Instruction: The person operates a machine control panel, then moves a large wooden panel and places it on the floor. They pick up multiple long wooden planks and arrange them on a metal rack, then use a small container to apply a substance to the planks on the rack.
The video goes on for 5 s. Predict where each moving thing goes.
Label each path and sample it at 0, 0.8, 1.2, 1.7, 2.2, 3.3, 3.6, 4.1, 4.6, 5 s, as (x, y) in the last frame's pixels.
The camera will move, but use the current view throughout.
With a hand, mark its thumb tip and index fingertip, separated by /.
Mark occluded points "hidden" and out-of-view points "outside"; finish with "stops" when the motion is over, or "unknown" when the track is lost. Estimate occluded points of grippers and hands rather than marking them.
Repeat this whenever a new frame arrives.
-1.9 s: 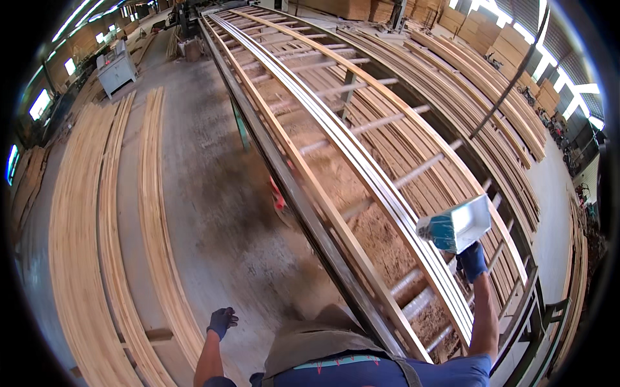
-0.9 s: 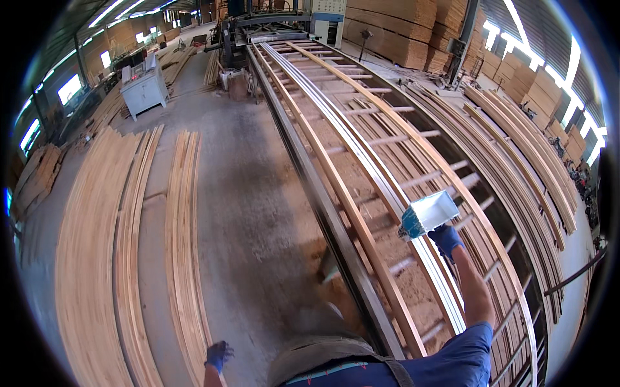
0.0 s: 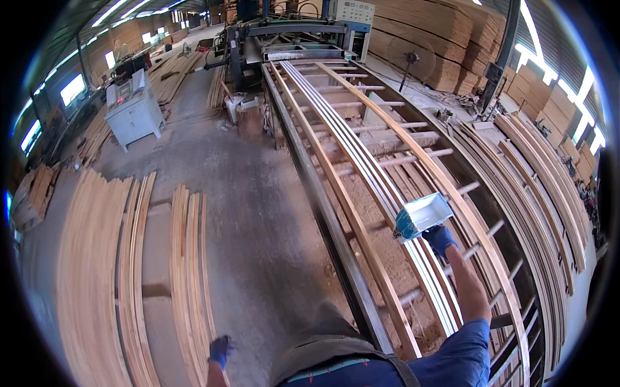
blue glue applicator container: (422, 216) (340, 101) (319, 81) (307, 59) (299, 59) (262, 97) (263, 103) (257, 99) (257, 99) hidden
long glue-coated wooden strip: (379, 168) (379, 168) (379, 168) (379, 168) (379, 168) (379, 168) (379, 168) (379, 168) (379, 168) (322, 105)
left hand: (230, 336)/(235, 338) (218, 237)/(224, 244) (213, 150)/(215, 154) (221, 158)/(225, 163) (221, 128)/(225, 133) (205, 128)/(207, 132) (204, 126)/(205, 131) (225, 109)/(225, 114) (281, 63)/(283, 65) (293, 67)/(296, 67)
right hand: (426, 234)/(429, 233) (339, 108)/(343, 112) (316, 86)/(320, 87) (305, 64)/(308, 67) (296, 62)/(300, 63) (261, 101)/(264, 103) (262, 107)/(264, 109) (257, 95)/(260, 99) (313, 72)/(317, 78) (328, 98)/(329, 109)

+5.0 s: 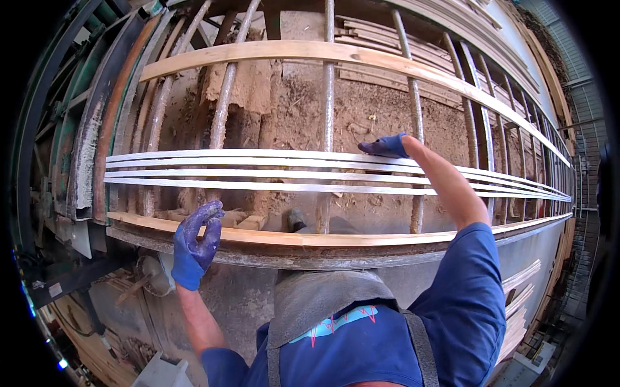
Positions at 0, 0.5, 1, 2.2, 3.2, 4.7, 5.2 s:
long glue-coated wooden strip: (325, 189) (324, 191) (492, 191) (492, 191) (492, 191) (503, 226) (481, 256)
long glue-coated wooden strip: (325, 176) (325, 176) (367, 127) (452, 134) (466, 137) (486, 143) (486, 143)
long glue-coated wooden strip: (325, 164) (317, 110) (371, 118) (467, 128) (475, 127) stops
long glue-coated wooden strip: (325, 156) (312, 105) (475, 116) stops
left hand: (216, 220)/(217, 207) (240, 162)/(246, 159) (225, 97)/(248, 92) (211, 102)/(221, 109) (268, 98)/(282, 115) (274, 242)/(274, 231) (245, 272)/(244, 257)
right hand: (359, 147)/(370, 156) (375, 93)/(382, 114) (439, 152)/(434, 158) (457, 128)/(448, 131) (463, 127)/(455, 132) (501, 216)/(498, 208) (483, 239)/(479, 233)

